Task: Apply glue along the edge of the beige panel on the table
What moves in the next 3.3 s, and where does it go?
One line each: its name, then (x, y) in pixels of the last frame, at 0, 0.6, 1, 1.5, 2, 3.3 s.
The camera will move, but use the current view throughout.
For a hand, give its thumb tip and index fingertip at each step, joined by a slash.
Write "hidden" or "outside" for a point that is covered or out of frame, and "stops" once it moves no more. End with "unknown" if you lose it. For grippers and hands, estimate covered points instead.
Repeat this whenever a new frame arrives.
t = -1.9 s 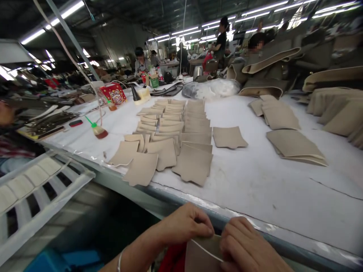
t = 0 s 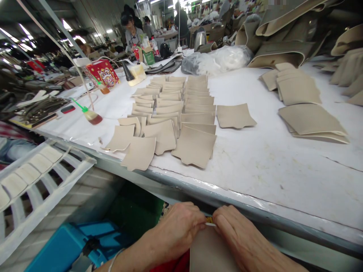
beige panel: (210, 251) (218, 252) (221, 249) (223, 249) (222, 245) (267, 222)
left hand: (204, 223)/(198, 236) (213, 226)/(212, 238) (212, 224)/(212, 236) (213, 223)/(216, 233) (204, 224)/(209, 222) (276, 182)/(291, 201)
right hand: (229, 231)/(217, 238) (225, 229)/(220, 236) (235, 227)/(238, 240) (242, 232)/(246, 242) (243, 227)/(253, 247) (323, 217)/(299, 241)

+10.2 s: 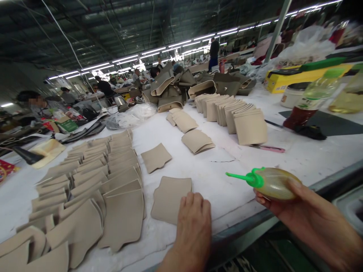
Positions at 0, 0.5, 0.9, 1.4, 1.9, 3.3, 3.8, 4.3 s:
glue bottle with green nozzle: (273, 184) (256, 186) (240, 182) (221, 178) (223, 178) (224, 185) (224, 201) (226, 205)
left hand: (207, 216)/(213, 217) (189, 202)/(179, 184) (181, 198)/(187, 185) (182, 198)/(190, 184) (182, 198)/(191, 184) stops
right hand: (283, 175)/(269, 170) (257, 182)/(248, 172) unknown

